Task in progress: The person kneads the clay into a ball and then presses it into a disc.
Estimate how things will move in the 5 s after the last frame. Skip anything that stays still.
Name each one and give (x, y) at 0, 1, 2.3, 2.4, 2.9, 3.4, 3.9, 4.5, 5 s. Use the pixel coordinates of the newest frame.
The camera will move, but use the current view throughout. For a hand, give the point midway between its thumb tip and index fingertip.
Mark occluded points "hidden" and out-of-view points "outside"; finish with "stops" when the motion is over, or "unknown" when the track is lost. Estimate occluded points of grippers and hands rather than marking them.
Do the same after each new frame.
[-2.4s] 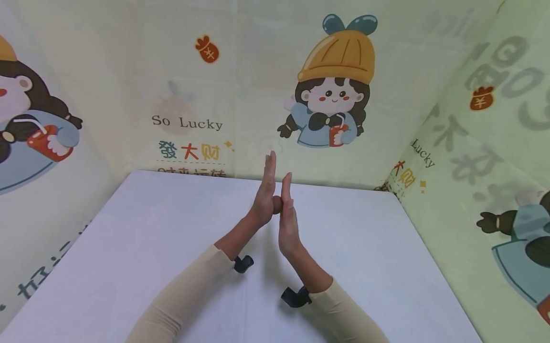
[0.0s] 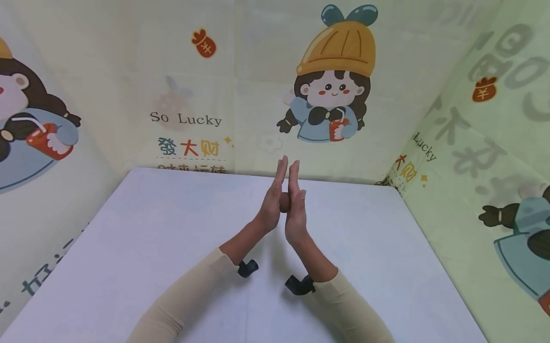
brown clay ball: (284, 202) (298, 205) (276, 197) (276, 198) (286, 200) (291, 200) (292, 205) (285, 206) (278, 202)
left hand: (283, 169) (291, 184) (266, 149) (268, 153) (282, 172) (286, 179) (286, 184) (275, 174) (266, 158)
right hand: (299, 175) (313, 162) (288, 181) (289, 181) (301, 168) (309, 158) (306, 165) (292, 176) (288, 183)

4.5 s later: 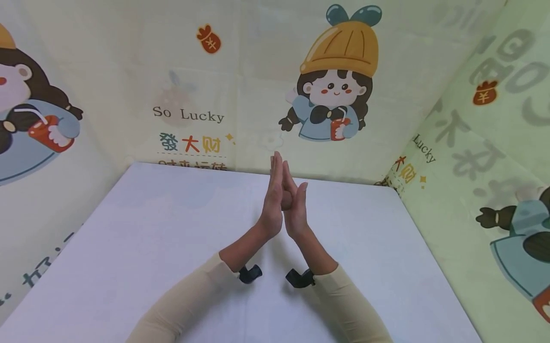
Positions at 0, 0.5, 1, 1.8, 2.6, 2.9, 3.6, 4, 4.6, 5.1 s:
brown clay ball: (286, 200) (280, 196) (281, 198) (290, 198) (296, 199) (296, 200) (281, 199) (277, 194) stops
left hand: (277, 169) (269, 153) (275, 156) (289, 172) (291, 180) (291, 180) (273, 161) (264, 149) (261, 147) (267, 155)
right hand: (294, 171) (290, 178) (295, 180) (306, 166) (315, 158) (310, 160) (288, 176) stops

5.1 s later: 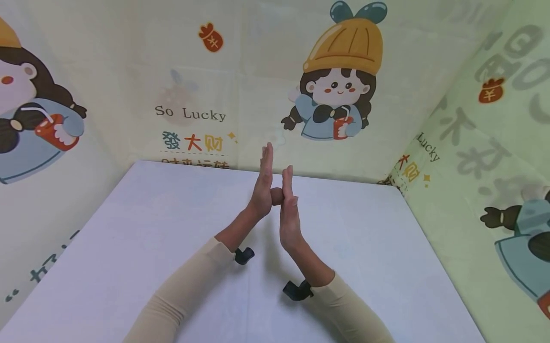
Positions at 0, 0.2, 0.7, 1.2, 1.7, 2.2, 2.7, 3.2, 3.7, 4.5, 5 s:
brown clay ball: (277, 196) (279, 197) (285, 199) (291, 200) (293, 200) (292, 202) (288, 201) (282, 196) (275, 192) (280, 195) (287, 200)
left hand: (269, 155) (274, 161) (281, 174) (285, 180) (287, 182) (286, 181) (280, 173) (273, 160) (261, 148) (276, 162) (284, 176)
right hand: (289, 181) (291, 177) (300, 171) (309, 162) (310, 160) (304, 167) (297, 171) (292, 173) (288, 179) (294, 172) (303, 168)

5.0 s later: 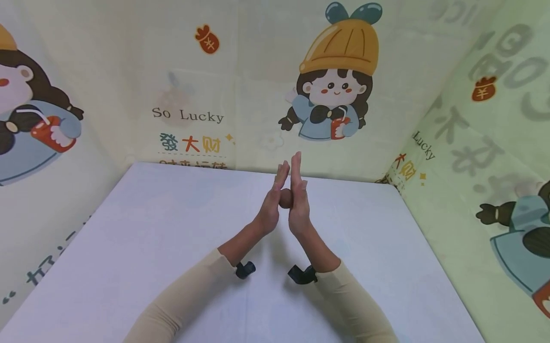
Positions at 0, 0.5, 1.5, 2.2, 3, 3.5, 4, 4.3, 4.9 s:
left hand: (283, 175) (288, 180) (282, 172) (265, 149) (276, 164) (283, 176) (287, 184) (288, 184) (276, 172)
right hand: (301, 166) (310, 159) (300, 171) (290, 180) (296, 175) (300, 168) (307, 162) (307, 163) (296, 169)

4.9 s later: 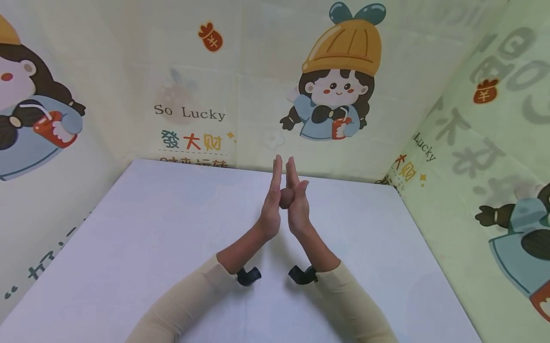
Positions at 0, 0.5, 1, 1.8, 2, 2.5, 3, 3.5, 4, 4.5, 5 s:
brown clay ball: (286, 197) (277, 194) (271, 192) (279, 199) (281, 200) (286, 201) (292, 200) (289, 199) (280, 196) stops
left hand: (278, 170) (266, 157) (259, 148) (274, 167) (278, 170) (282, 179) (287, 182) (282, 174) (271, 158) (269, 153) (275, 163)
right hand: (298, 168) (288, 173) (284, 180) (292, 178) (293, 175) (304, 165) (308, 160) (302, 167) (290, 174) (288, 178) (292, 176)

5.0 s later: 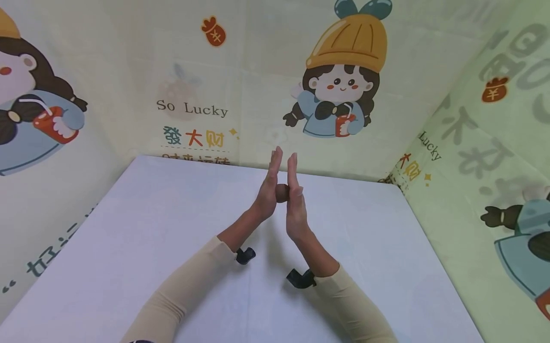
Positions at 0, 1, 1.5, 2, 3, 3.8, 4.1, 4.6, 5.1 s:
brown clay ball: (282, 192) (292, 189) (287, 188) (278, 191) (277, 195) (284, 197) (290, 198) (296, 198) (294, 196)
left hand: (278, 159) (286, 166) (279, 157) (268, 146) (273, 156) (282, 168) (287, 176) (292, 180) (288, 173)
right hand: (295, 170) (306, 150) (298, 156) (288, 172) (286, 178) (295, 169) (303, 163) (311, 158) (305, 163)

